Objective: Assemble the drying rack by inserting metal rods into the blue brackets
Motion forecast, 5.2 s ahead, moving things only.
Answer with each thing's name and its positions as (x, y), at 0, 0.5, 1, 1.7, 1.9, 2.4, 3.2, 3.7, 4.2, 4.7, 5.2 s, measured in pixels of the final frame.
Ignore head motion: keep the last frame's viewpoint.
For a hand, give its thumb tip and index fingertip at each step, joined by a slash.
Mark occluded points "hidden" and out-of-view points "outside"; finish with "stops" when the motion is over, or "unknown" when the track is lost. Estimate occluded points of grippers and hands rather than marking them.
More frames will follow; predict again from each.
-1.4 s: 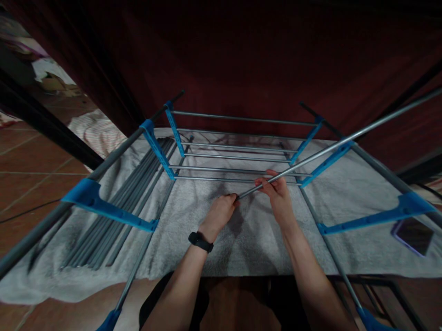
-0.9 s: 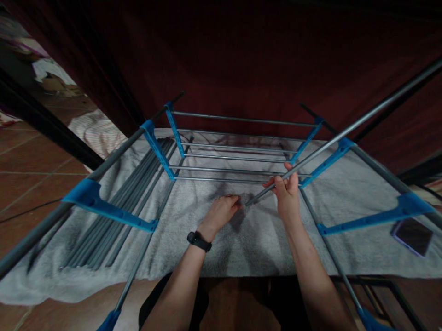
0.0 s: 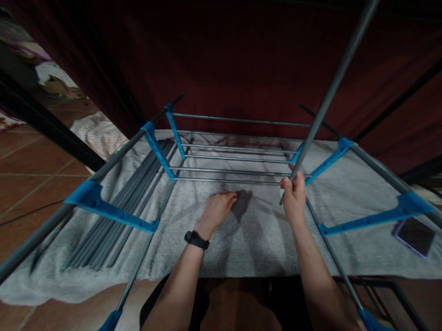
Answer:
long gray metal rod: (319, 118) (256, 116) (236, 163) (244, 183) (246, 184) (247, 188) (243, 188) (243, 190) (246, 191) (237, 192) (236, 191)
left hand: (235, 199)/(239, 198) (232, 194)/(236, 193) (230, 190)/(235, 188) (220, 179)/(219, 173) (211, 175)/(212, 174) (197, 175)/(195, 182) (197, 180)/(197, 181) (207, 183)/(204, 182) (206, 185)/(203, 183) (199, 183)/(198, 183) (189, 183)/(192, 182)
right hand: (286, 179)/(288, 168) (286, 184)/(283, 179) (284, 188)/(282, 185) (283, 193)/(279, 191) (282, 194)/(278, 192) (284, 195)/(279, 193) (278, 195)/(273, 193) (278, 197)/(273, 196) (290, 201)/(285, 198) stops

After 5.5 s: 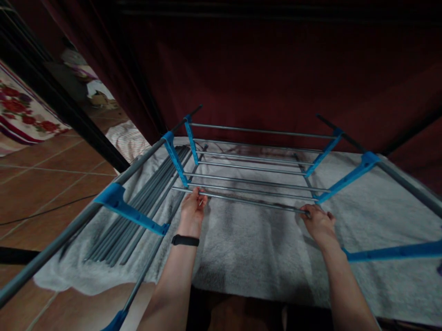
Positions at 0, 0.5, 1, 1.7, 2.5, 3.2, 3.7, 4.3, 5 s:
long gray metal rod: (247, 201) (250, 198) (249, 197) (254, 198) (250, 198) (235, 198) (237, 201) (235, 200) (241, 199)
left hand: (198, 190)/(198, 189) (199, 191)/(198, 189) (199, 191)/(198, 189) (194, 189)/(194, 188) (235, 196)/(233, 197) (239, 197)/(237, 196) (244, 201)/(242, 198) (245, 202)/(244, 199) (233, 198)/(233, 195)

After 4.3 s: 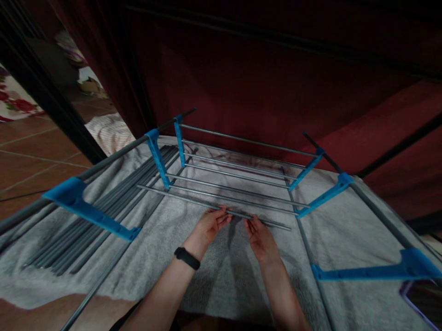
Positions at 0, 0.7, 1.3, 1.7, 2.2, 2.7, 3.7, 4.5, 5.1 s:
long gray metal rod: (217, 208) (224, 208) (239, 210) (238, 210) (236, 209) (240, 213) (226, 201) (236, 204) (233, 202)
left hand: (226, 211)/(226, 208) (215, 206)/(215, 203) (195, 195)/(196, 196) (180, 192)/(181, 190) (177, 191)/(179, 191) (183, 193)/(182, 196) (174, 181)/(177, 184) (172, 189)/(170, 190) (190, 194)/(191, 192)
right hand: (253, 217)/(255, 217) (287, 219)/(287, 220) (305, 226)/(310, 228) (307, 227)/(312, 230) unknown

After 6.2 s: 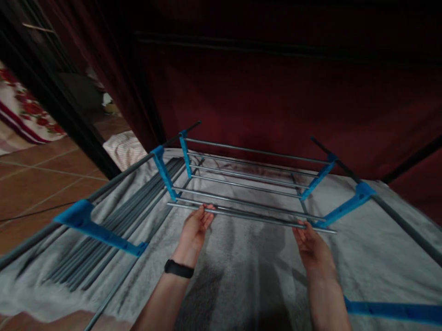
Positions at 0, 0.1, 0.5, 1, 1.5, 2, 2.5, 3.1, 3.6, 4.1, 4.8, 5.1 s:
left hand: (204, 209)/(204, 207) (202, 208)/(202, 206) (193, 203)/(192, 204) (188, 203)/(182, 203) (204, 205)/(200, 206) (223, 212)/(217, 215) (217, 211)/(209, 211) (198, 207)/(185, 202) (206, 207)/(203, 201) (216, 209)/(217, 208) (227, 220)/(230, 207) (223, 222)/(229, 207)
right hand: (306, 225)/(307, 225) (307, 227)/(308, 227) (311, 232)/(313, 228) (313, 238)/(317, 230) (311, 237)/(315, 231) (300, 230)/(303, 226) (293, 225)/(295, 226) (301, 226)/(302, 228) (301, 226)/(302, 228) (295, 225)/(296, 227) (290, 226)/(291, 226) (289, 226)/(290, 226)

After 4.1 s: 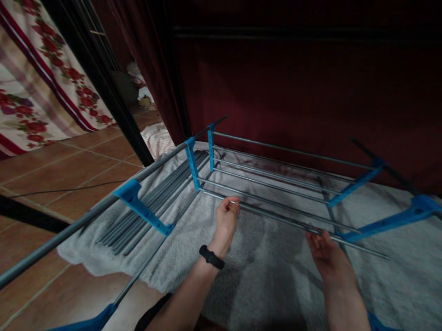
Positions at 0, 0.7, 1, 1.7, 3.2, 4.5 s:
long gray metal rod: (278, 218) (275, 217) (274, 220) (273, 217) (256, 207) (267, 209)
left hand: (239, 202)/(239, 201) (248, 214)/(253, 203) (245, 216)/(252, 202) (249, 212)/(253, 199) (201, 188)/(191, 189) (223, 196)/(219, 198)
right hand: (321, 231)/(323, 233) (315, 231)/(317, 232) (314, 231)/(316, 231) (315, 232)/(317, 231) (336, 231)/(339, 230) (346, 222)/(348, 233)

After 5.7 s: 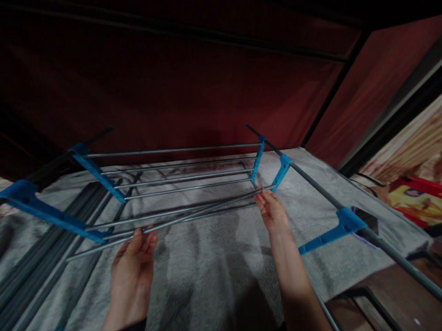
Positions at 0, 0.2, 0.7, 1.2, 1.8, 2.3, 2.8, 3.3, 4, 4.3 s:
long gray metal rod: (197, 212) (196, 213) (198, 210) (198, 211) (194, 212) (190, 217) (193, 220) (195, 224) (195, 226) (199, 225)
left hand: (144, 231)/(141, 232) (144, 233)/(142, 232) (147, 232)/(145, 230) (146, 231)/(143, 232) (143, 230)/(141, 229) (146, 230)/(144, 226) (157, 228)/(153, 225) (173, 230)/(170, 229) (174, 228)/(176, 234) (164, 228)/(166, 236)
right hand: (262, 190)/(268, 193) (261, 189)/(266, 193) (262, 187)/(266, 190) (261, 187)/(266, 190) (259, 190)/(266, 192) (258, 195)/(263, 198) (254, 204)/(258, 203) (243, 211)/(246, 209) (237, 216)/(239, 213) (240, 215)/(242, 212)

